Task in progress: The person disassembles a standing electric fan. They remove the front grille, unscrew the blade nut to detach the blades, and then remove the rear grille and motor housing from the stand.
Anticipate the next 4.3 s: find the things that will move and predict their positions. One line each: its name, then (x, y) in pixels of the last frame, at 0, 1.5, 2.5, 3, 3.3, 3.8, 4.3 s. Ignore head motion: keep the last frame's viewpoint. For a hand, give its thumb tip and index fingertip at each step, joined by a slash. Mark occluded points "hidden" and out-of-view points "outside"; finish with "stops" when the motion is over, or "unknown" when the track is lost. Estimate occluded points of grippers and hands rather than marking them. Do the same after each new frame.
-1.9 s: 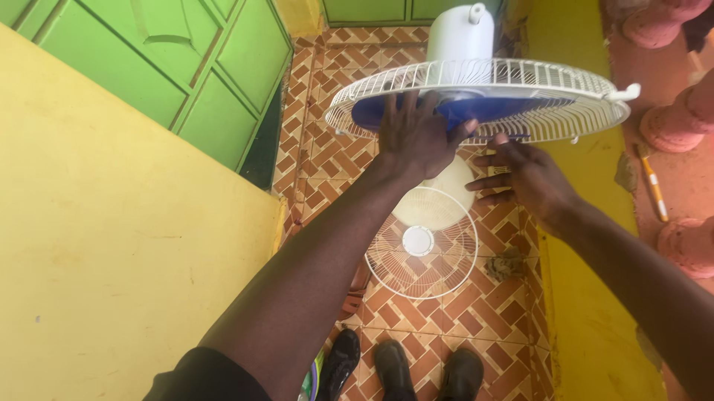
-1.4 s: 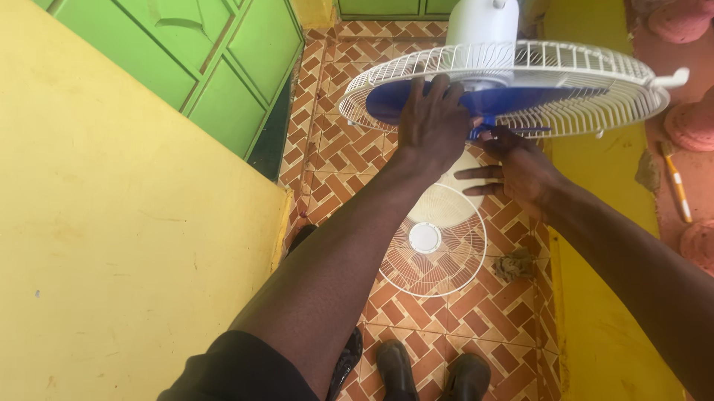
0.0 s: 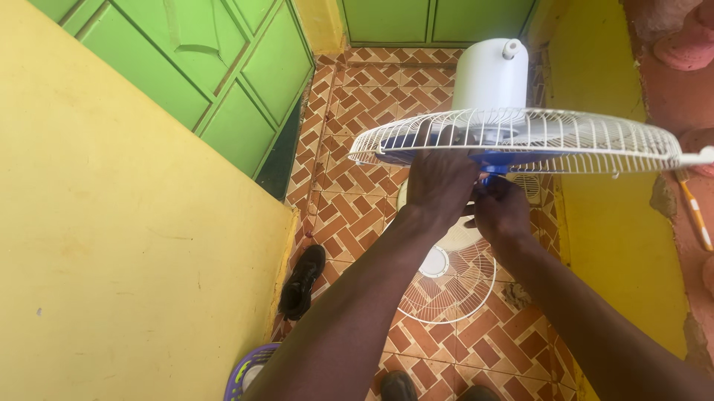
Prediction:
blue three-blade fan rotor: (489, 162) (496, 169) (481, 152) (483, 144) (482, 140) (485, 152) (478, 149)
blue blade nut: (489, 182) (492, 188) (481, 166) (482, 150) (478, 150) (481, 157) (476, 155)
left hand: (468, 176)/(470, 169) (489, 183)/(477, 169) (485, 158)/(466, 142) (490, 142)/(465, 123) (485, 139)/(461, 123) (494, 147)/(474, 125) (484, 145)/(463, 128)
right hand: (478, 187)/(467, 187) (483, 181)/(471, 188) (468, 178)/(478, 177) (463, 165)/(482, 170) (464, 162)/(483, 172) (466, 166)/(482, 177) (474, 162)/(478, 177)

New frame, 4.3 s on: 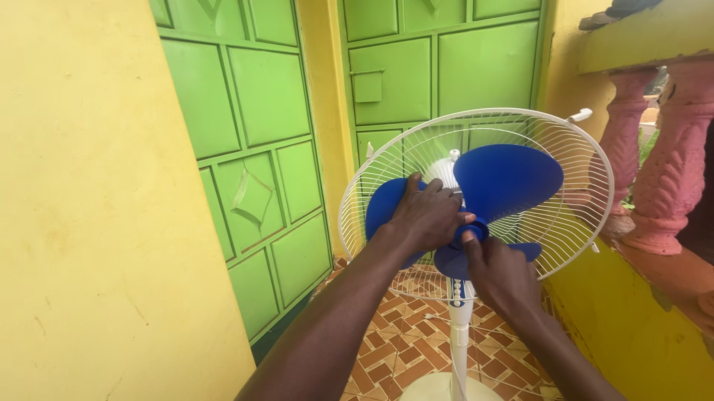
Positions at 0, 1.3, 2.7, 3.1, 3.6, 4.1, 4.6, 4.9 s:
right hand: (466, 235)/(478, 266) (473, 247)/(465, 264) (454, 247)/(475, 259) (463, 241)/(475, 263) (479, 238)/(467, 268) (482, 240)/(463, 269) (480, 242)/(457, 264) (453, 248)/(474, 262)

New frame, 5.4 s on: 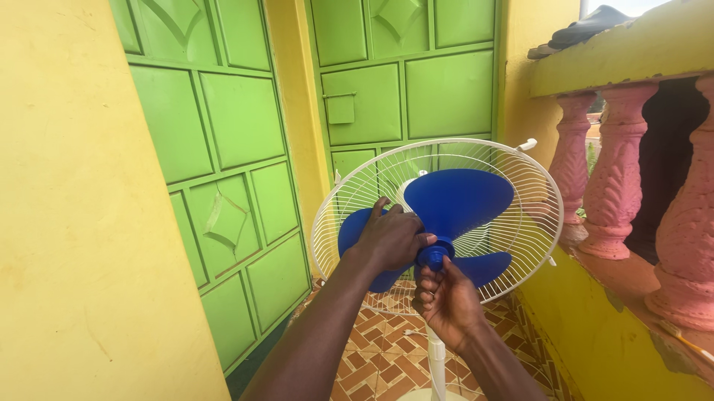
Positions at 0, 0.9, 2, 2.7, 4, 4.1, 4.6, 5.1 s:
left hand: (436, 238)/(416, 242) (436, 239)/(418, 243) (436, 239)/(420, 243) (436, 241)/(418, 246) (432, 266)/(411, 233) stops
right hand: (445, 257)/(426, 273) (446, 259)/(428, 272) (432, 290)/(440, 273) (456, 372)/(450, 380) (441, 265)/(450, 245) (445, 267)/(449, 247) (446, 270)/(453, 245) (440, 267)/(451, 251)

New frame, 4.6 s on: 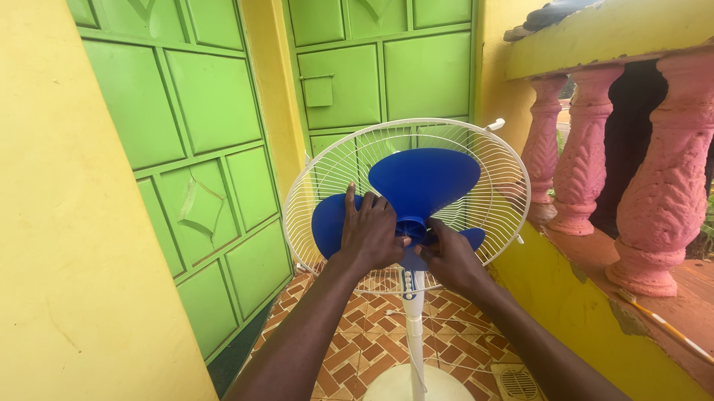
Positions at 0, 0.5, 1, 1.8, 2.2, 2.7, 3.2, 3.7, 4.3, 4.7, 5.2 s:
left hand: (407, 244)/(386, 214) (407, 244)/(393, 217) (405, 245)/(395, 218) (399, 248)/(393, 222) (402, 246)/(402, 211) (400, 249)/(399, 209) (397, 250)/(400, 214) (395, 250)/(399, 214) (389, 253)/(388, 233) (384, 252)/(396, 217) (391, 254)/(387, 215)
right hand: (418, 248)/(426, 224) (412, 246)/(424, 230) (413, 246)/(422, 240) (410, 245)/(422, 231) (408, 246)/(420, 233) (404, 248)/(419, 239) (407, 248)/(418, 241) (406, 249)/(421, 242) (397, 252)/(424, 245) (396, 248)/(421, 238) (393, 247)/(417, 238)

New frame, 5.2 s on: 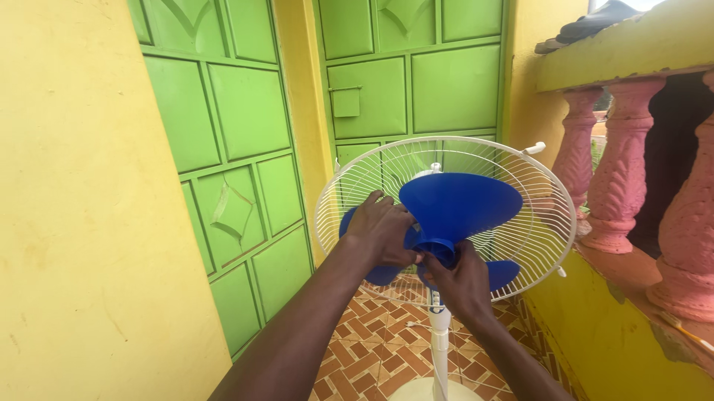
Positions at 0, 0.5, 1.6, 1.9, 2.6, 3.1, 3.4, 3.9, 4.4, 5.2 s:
blue three-blade fan rotor: (435, 251) (442, 277) (442, 328) (443, 355) outside outside outside outside outside hidden
left hand: (419, 265)/(415, 226) (419, 292)/(417, 220) (366, 336)/(379, 332) (362, 358)/(376, 351) outside outside outside outside outside (414, 205)/(414, 189)
right hand: (421, 257)/(445, 250) (428, 282)/(450, 272) (479, 343)/(496, 303) (505, 343)/(483, 346) outside outside outside outside outside (467, 244)/(461, 245)

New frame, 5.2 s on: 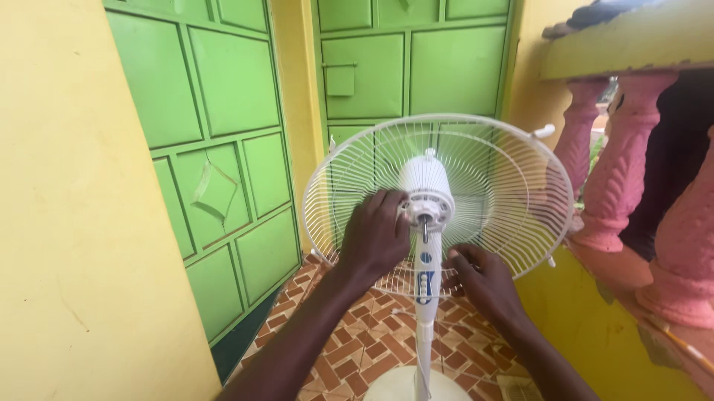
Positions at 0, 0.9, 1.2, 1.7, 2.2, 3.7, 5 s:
white grille lock nut: (425, 214) (424, 223) (423, 226) (425, 230) stops
white standing fan with rear grille: (426, 206) (422, 215) (421, 218) (423, 220) stops
left hand: (403, 216)/(404, 200) (494, 140)/(440, 162) (499, 142)/(443, 157) (492, 153)/(432, 158) (495, 163)/(434, 160) (495, 166)/(435, 164) (493, 172)/(433, 173)
right hand: (454, 254)/(448, 254) (420, 221)/(423, 247) (412, 224)/(422, 246) (415, 228)/(424, 255) (411, 237)/(435, 248) (416, 232)/(416, 244) (412, 240)/(428, 255)

